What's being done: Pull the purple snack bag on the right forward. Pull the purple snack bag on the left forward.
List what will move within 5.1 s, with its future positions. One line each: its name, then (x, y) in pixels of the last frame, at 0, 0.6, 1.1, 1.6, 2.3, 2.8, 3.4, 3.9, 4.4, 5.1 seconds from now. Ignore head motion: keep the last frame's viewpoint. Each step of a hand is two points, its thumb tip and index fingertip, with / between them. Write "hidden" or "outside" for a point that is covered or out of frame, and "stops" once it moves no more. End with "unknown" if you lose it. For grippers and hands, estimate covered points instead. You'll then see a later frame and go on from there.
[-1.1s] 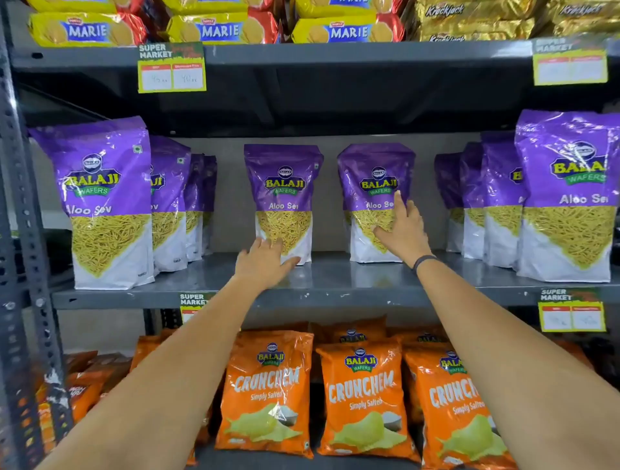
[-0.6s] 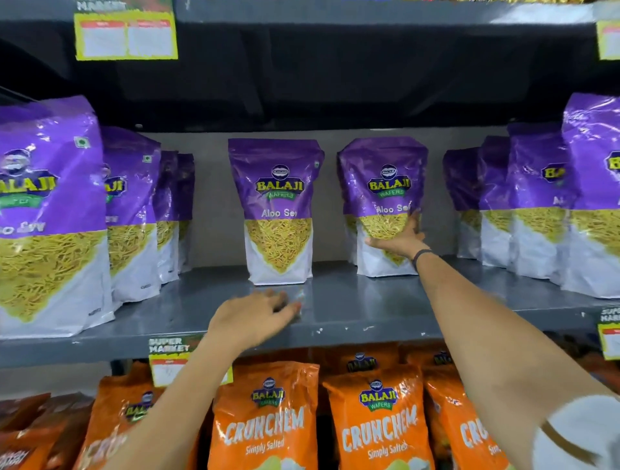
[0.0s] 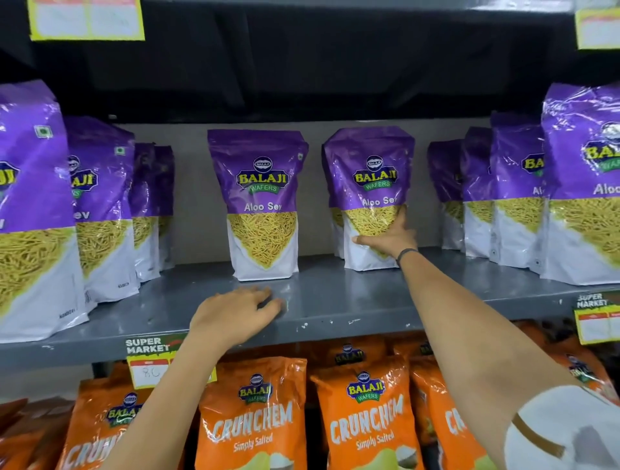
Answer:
purple Balaji Aloo Sev snack bag: (372, 199) (383, 196) (388, 197) (396, 195) (410, 194) stops
left hand: (282, 298)/(275, 288) (280, 298)/(274, 286) (283, 299)/(273, 290) (282, 298)/(273, 289) (280, 298)/(271, 290) (280, 298)/(273, 289) (246, 280)/(241, 283) (209, 292)/(207, 299) (210, 292)/(212, 290) (207, 293)/(209, 292)
right hand: (351, 238)/(402, 204) (373, 235)/(431, 209) (402, 259)/(392, 229) (409, 266)/(403, 235) (433, 274)/(414, 233) (433, 273)/(418, 238) (454, 189)/(464, 175) (269, 213)/(298, 206) (244, 245)/(281, 228) (253, 254)/(276, 234)

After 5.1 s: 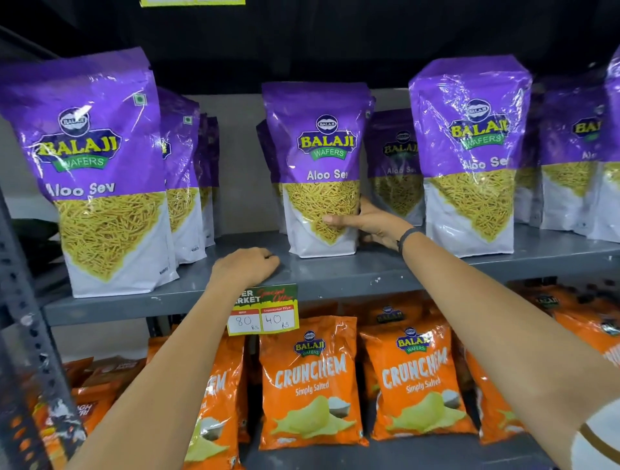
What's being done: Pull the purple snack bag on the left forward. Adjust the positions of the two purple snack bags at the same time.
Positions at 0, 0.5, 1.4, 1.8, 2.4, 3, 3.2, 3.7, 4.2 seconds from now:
left hand: (275, 255)/(270, 255) (274, 255)/(269, 266) (276, 256)/(271, 262) (276, 257)/(273, 262) (291, 223)/(262, 195) (338, 253)/(277, 194) (338, 254)/(289, 196) (339, 255)/(296, 202) (333, 253)/(284, 200)
right hand: (320, 218)/(333, 201) (336, 231)/(346, 204) (301, 261)/(380, 196) (301, 256)/(369, 196) (363, 221)/(422, 183) (431, 232)/(521, 191) (435, 232)/(521, 190) (436, 231)/(523, 192) (436, 231)/(524, 195)

